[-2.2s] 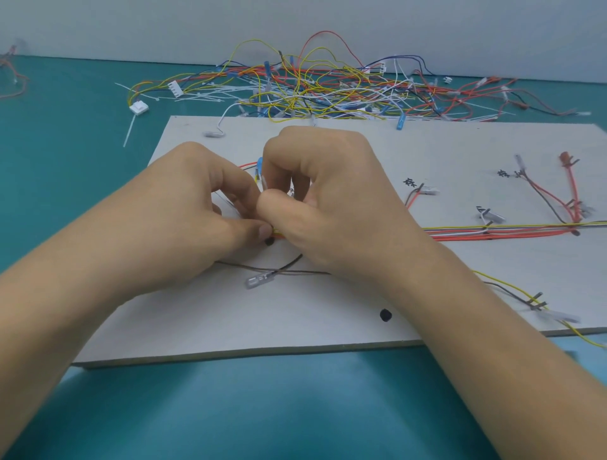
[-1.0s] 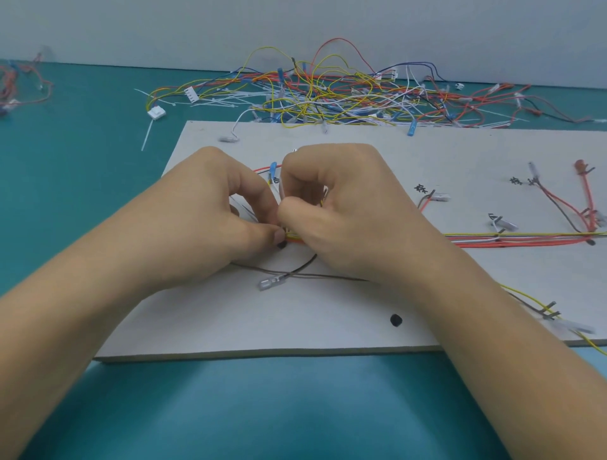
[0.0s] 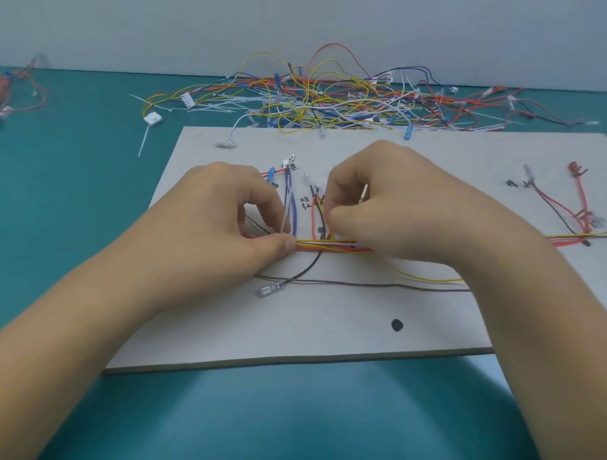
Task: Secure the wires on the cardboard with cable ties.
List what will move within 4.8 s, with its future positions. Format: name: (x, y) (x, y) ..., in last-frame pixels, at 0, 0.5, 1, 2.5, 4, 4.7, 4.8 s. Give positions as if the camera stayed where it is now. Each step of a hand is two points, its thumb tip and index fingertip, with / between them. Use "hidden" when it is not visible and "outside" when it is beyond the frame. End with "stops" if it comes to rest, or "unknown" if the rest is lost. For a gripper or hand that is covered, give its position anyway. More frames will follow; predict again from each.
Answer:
left hand: (297, 241)/(283, 237) (309, 255)/(313, 244) (304, 242)/(308, 244) (312, 252)/(308, 242) (317, 269)/(285, 192) (277, 299)/(277, 288) (270, 302)/(277, 287)
right hand: (336, 212)/(331, 223) (362, 230)/(353, 225) (356, 232)/(347, 234) (454, 122)/(437, 126) (452, 108)/(448, 110) (392, 158)/(391, 172) (389, 159)/(388, 173)

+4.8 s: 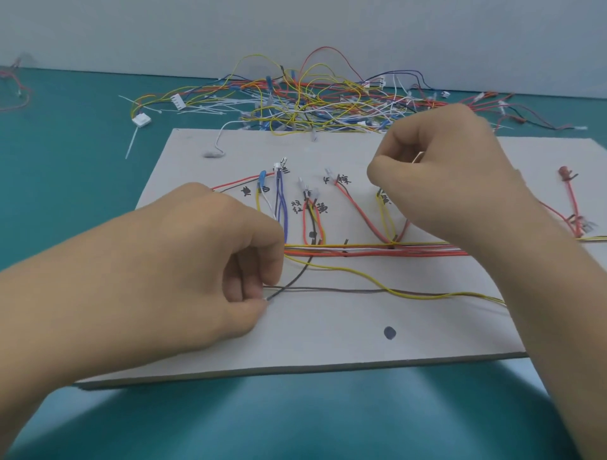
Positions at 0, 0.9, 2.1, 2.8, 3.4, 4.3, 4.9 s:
white cable tie: (417, 157) (303, 200) (322, 209) (329, 188) (353, 211) (341, 226) (330, 230)
left hand: (258, 311)/(266, 295) (296, 186)/(293, 210) (320, 233)/(307, 251) (311, 221)/(298, 238) (301, 221)/(302, 228) (289, 214)/(280, 227) (313, 230)/(314, 233)
right hand: (381, 163)/(381, 177) (310, 214)/(318, 228) (341, 170)/(336, 168) (355, 164)/(346, 165) (393, 180)/(380, 184) (366, 211)/(361, 219) (345, 225)/(340, 233)

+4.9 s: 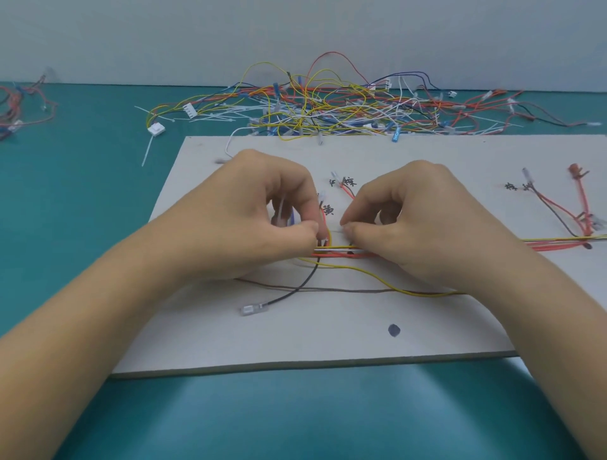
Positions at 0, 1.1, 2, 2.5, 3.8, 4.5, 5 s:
white cable tie: (335, 230) (331, 225) (327, 218) (328, 221) (323, 215) (325, 209) (324, 214)
left hand: (318, 230)/(319, 234) (306, 216)/(317, 218) (315, 217)/(320, 203) (322, 219)/(324, 207) (313, 217)/(322, 208) (311, 212)/(316, 217) (314, 212)/(322, 218)
right hand: (350, 226)/(345, 234) (346, 217)/(342, 221) (338, 221)/(334, 223) (336, 223)/(330, 225) (332, 223)/(328, 224) (333, 210)/(335, 213) (327, 215)/(335, 219)

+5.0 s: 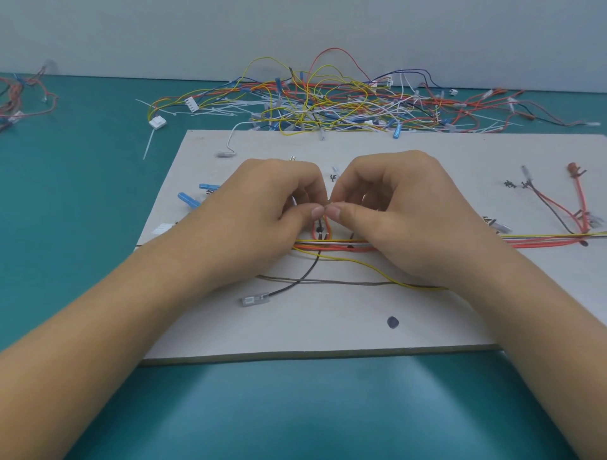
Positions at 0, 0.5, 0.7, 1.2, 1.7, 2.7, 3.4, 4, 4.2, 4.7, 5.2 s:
white cable tie: (325, 209) (326, 204) (326, 205) (330, 204) (332, 203) (330, 203) (331, 201) (334, 198) (336, 194) (327, 202) (323, 204)
left hand: (315, 206)/(323, 212) (314, 205)/(320, 211) (313, 206)/(320, 213) (323, 205)/(327, 212) (324, 207)/(325, 213) (319, 208)/(324, 212) (317, 211)/(321, 218) (315, 215)/(317, 222) (313, 219)/(316, 223) (312, 222)/(315, 224) (318, 218)/(317, 221)
right hand: (328, 209)/(337, 213) (336, 201)/(334, 211) (337, 202)/(335, 212) (337, 205)/(335, 215) (338, 202)/(332, 211) (338, 196)/(334, 205) (342, 191)/(341, 201) (348, 185)/(345, 194) (352, 182)/(348, 189) (331, 193)/(336, 196) (323, 197)/(332, 205)

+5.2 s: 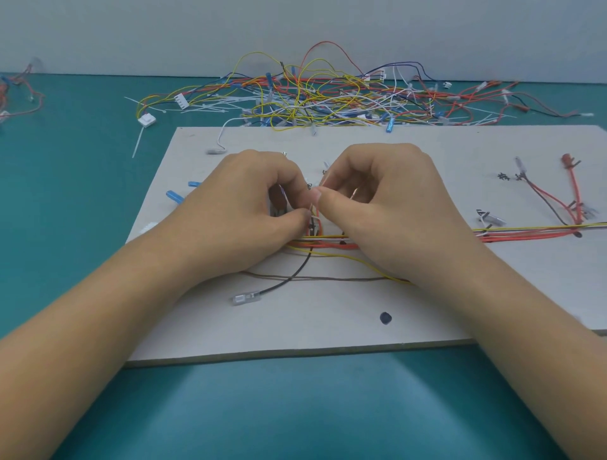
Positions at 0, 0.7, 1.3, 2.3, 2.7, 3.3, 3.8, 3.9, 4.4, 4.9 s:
white cable tie: (313, 199) (317, 200) (323, 199) (321, 197) (322, 199) (305, 224) stops
long yellow wire: (395, 278) (395, 278) (395, 278) (395, 278) (395, 278) (395, 278) (395, 278) (395, 278) (334, 260) (370, 309)
long brown wire: (356, 279) (356, 279) (356, 279) (356, 279) (356, 279) (356, 279) (356, 279) (356, 279) (345, 282) (330, 298)
left hand: (309, 214)/(309, 217) (306, 218)/(303, 222) (308, 219)/(308, 224) (314, 218)/(310, 221) (311, 217)/(307, 226) (320, 211)/(303, 190) (295, 236)/(299, 214) (273, 213)/(291, 196) (272, 191)/(280, 185) (329, 253)/(324, 259)
right hand: (314, 192)/(323, 200) (325, 187)/(328, 199) (333, 174)/(338, 189) (331, 177)/(335, 190) (332, 176)/(337, 189) (335, 175)/(340, 183) (347, 223)/(347, 230) (346, 244)/(347, 252) (348, 266)/(344, 270) (337, 282)/(314, 294)

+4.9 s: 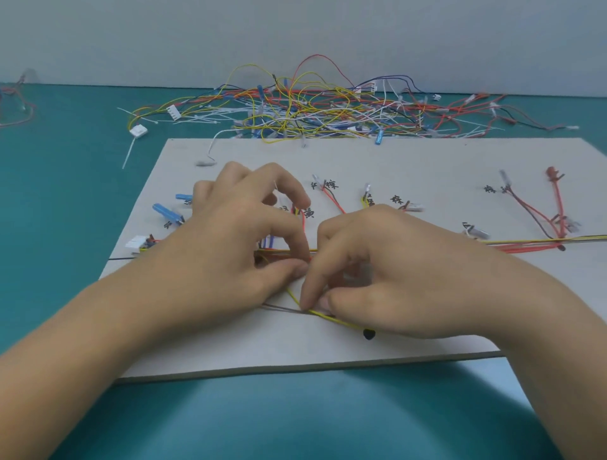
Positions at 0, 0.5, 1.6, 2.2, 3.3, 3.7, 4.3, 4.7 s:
white cable tie: hidden hidden (384, 133) (339, 213) (322, 224) (319, 196) (337, 273) (346, 267)
long yellow wire: (351, 325) (385, 309) stops
long brown wire: (313, 313) (345, 304) stops
left hand: (314, 267)/(309, 273) (311, 270)/(308, 270) (310, 265)/(310, 265) (308, 238)/(281, 216) (316, 256)/(311, 265) (279, 211)/(282, 208) (311, 226)/(319, 227) (310, 207)/(309, 184)
right hand: (321, 297)/(297, 309) (405, 155)/(383, 163) (398, 127)/(394, 130) (349, 213)/(344, 214) (342, 200)/(341, 197) (363, 192)/(367, 195) (323, 257)/(330, 246) (336, 233)/(326, 212)

